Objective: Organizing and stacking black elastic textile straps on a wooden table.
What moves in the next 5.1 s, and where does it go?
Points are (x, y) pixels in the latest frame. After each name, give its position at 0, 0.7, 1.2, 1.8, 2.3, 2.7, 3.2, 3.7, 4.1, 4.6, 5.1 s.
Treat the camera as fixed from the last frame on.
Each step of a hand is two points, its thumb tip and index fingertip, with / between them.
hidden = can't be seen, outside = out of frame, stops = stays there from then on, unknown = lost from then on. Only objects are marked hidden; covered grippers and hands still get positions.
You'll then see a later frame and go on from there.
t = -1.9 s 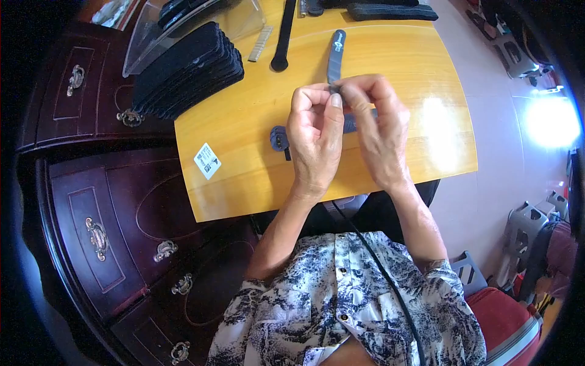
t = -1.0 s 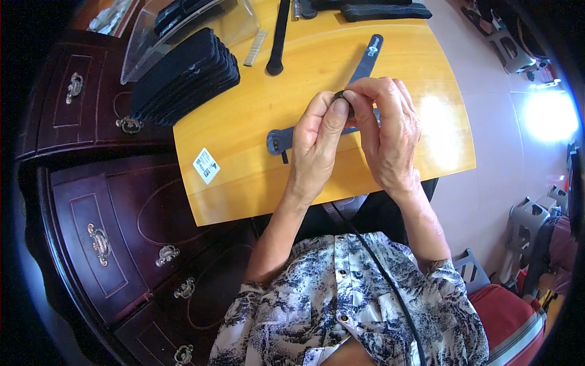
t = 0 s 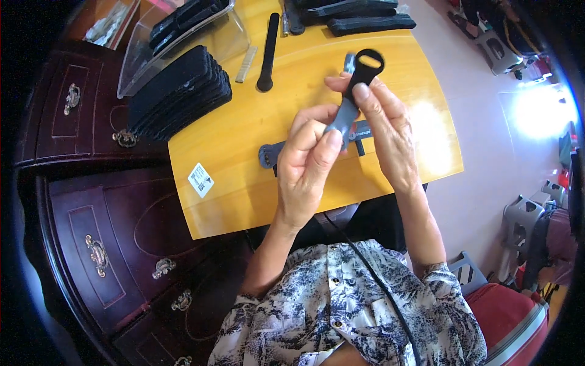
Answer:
grey-black strap with logo: (355, 87) (467, 43) (388, 58) (377, 59) stops
grey-black strap with logo: (343, 119) (370, 137) (295, 116) (282, 116) (271, 135) (262, 134) (259, 134) (295, 124) (308, 125) (301, 130) (302, 126)
plain black strap with round end: (270, 51) (270, 51) (270, 51) (270, 51) (270, 51) (263, 47) (250, 60) stops
left hand: (332, 130)/(342, 139) (310, 194)/(318, 201) (268, 165)/(273, 173) (270, 158)/(275, 162) (259, 163)/(256, 169) (246, 167)/(245, 168) (248, 164)/(250, 159) (296, 170)/(294, 155) (318, 171)/(311, 162) (322, 172)/(317, 165) (324, 168)/(317, 159)
right hand: (350, 96)/(333, 87) (488, 33)/(475, 25) (365, 64)/(363, 54) (323, 120)/(319, 104) (284, 101)/(279, 89) (266, 91)/(266, 81) (270, 99)/(267, 85) (310, 169)/(309, 154) (332, 172)/(330, 159) (335, 169)/(335, 156) (339, 167)/(337, 158)

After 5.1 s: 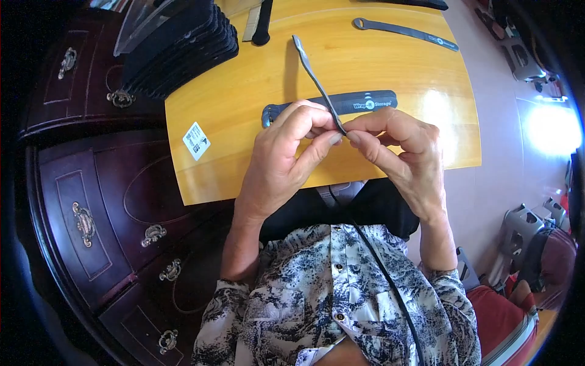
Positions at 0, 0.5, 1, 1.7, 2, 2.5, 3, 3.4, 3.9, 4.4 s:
grey-black strap with logo: (318, 85) (319, 82) (316, 79) (317, 78) (317, 77) (317, 77) (320, 77) (309, 72) (307, 68) (298, 82)
left hand: (338, 136)/(331, 125) (331, 134)/(328, 126) (319, 125)/(316, 124) (318, 123)/(314, 124) (317, 122)/(313, 124) (317, 124)/(313, 123) (318, 126)/(315, 125) (307, 122)/(309, 115) (317, 139)/(310, 131) (307, 157)/(303, 151)
right hand: (357, 136)/(355, 126) (352, 132)/(350, 124) (340, 122)/(334, 123) (336, 123)/(332, 122) (336, 123)/(330, 124) (336, 122)/(330, 125) (336, 123)/(332, 124) (324, 121)/(325, 118) (328, 126)/(327, 123) (319, 149)/(318, 146)

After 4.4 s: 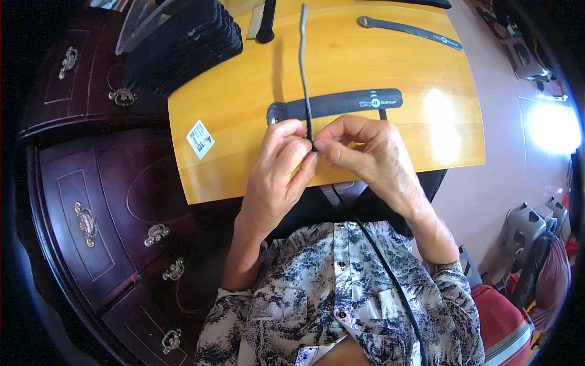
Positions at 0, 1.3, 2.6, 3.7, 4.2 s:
grey-black strap with logo: (303, 79) (245, 139) (258, 132) (227, 145) (205, 157)
left hand: (313, 154)/(309, 148) (279, 187)/(277, 182) (277, 184)/(276, 180) (250, 185)/(254, 191) (213, 196)/(222, 201)
right hand: (325, 146)/(324, 144) (289, 183)/(292, 185) (278, 182)/(288, 184) (249, 186)/(265, 188) (238, 227)/(228, 165)

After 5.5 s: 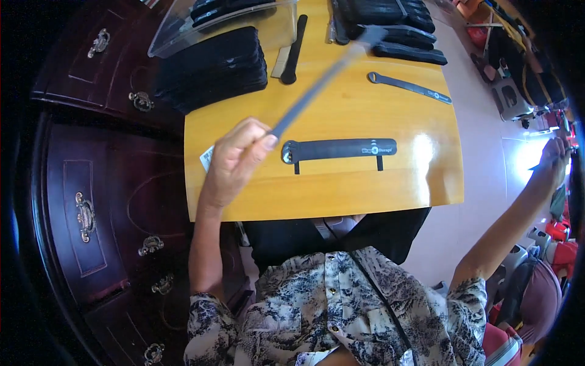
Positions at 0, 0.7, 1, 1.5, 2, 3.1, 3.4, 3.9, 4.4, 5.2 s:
grey-black strap with logo: (547, 167) (468, 175) (381, 183) (330, 203) (327, 196) (336, 169) (336, 168) (337, 168) (344, 166) (343, 163)
grey-black strap with logo: (315, 89) (247, 125) stops
left hand: (273, 141)/(264, 151) (228, 159)/(220, 173) (255, 155)/(260, 158) (301, 206)/(308, 195) (281, 194)/(281, 180) (283, 175)/(277, 171) (283, 174)/(277, 171) (283, 175)/(277, 176) (289, 175)/(279, 172) (290, 170)/(279, 168)
right hand: (566, 149)/(562, 138) (478, 147)/(465, 144) (367, 165)/(360, 176) (342, 196)/(344, 209) (376, 200)/(381, 200) (402, 160)/(404, 167) (402, 160)/(405, 168) (401, 159)/(404, 166) (409, 156)/(410, 163) (410, 154)/(410, 161)

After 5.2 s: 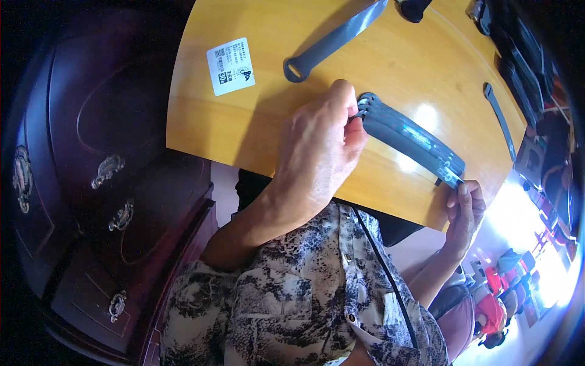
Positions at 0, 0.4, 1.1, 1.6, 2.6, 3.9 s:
grey-black strap with logo: (413, 151) (410, 150) (420, 151) (417, 150) (422, 151) (416, 139)
left hand: (355, 121)/(347, 113) (350, 121)/(342, 109) (349, 119)/(340, 122) (348, 117)/(341, 118) (343, 120)/(335, 122) (378, 132)/(380, 124)
right hand: (466, 185)/(460, 188) (460, 183)/(455, 189) (458, 178)/(453, 183) (458, 178)/(454, 183) (454, 174)/(453, 182) (428, 153)/(438, 162)

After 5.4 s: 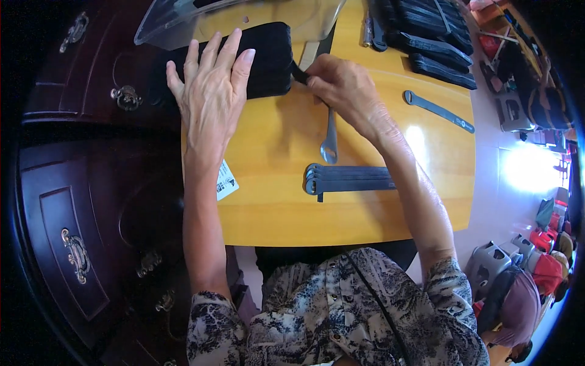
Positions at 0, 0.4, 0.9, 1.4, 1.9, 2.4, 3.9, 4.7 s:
grey-black strap with logo: (329, 108) (422, 91) (418, 188) (394, 233) (364, 223) (357, 217) (353, 201) (354, 199)
left hand: (253, 56)/(235, 33) (242, 62)/(225, 38) (343, 192)/(329, 101) (339, 256)/(344, 246) (306, 226)/(312, 218) (301, 222)/(304, 213) (298, 200)/(288, 204) (298, 198)/(288, 201)
right hand: (307, 81)/(311, 79) (417, 63)/(410, 67) (432, 155)/(435, 154) (409, 208)/(413, 183) (409, 224)/(414, 217) (422, 212)/(414, 208) (425, 202)/(424, 205) (424, 200)/(423, 204)

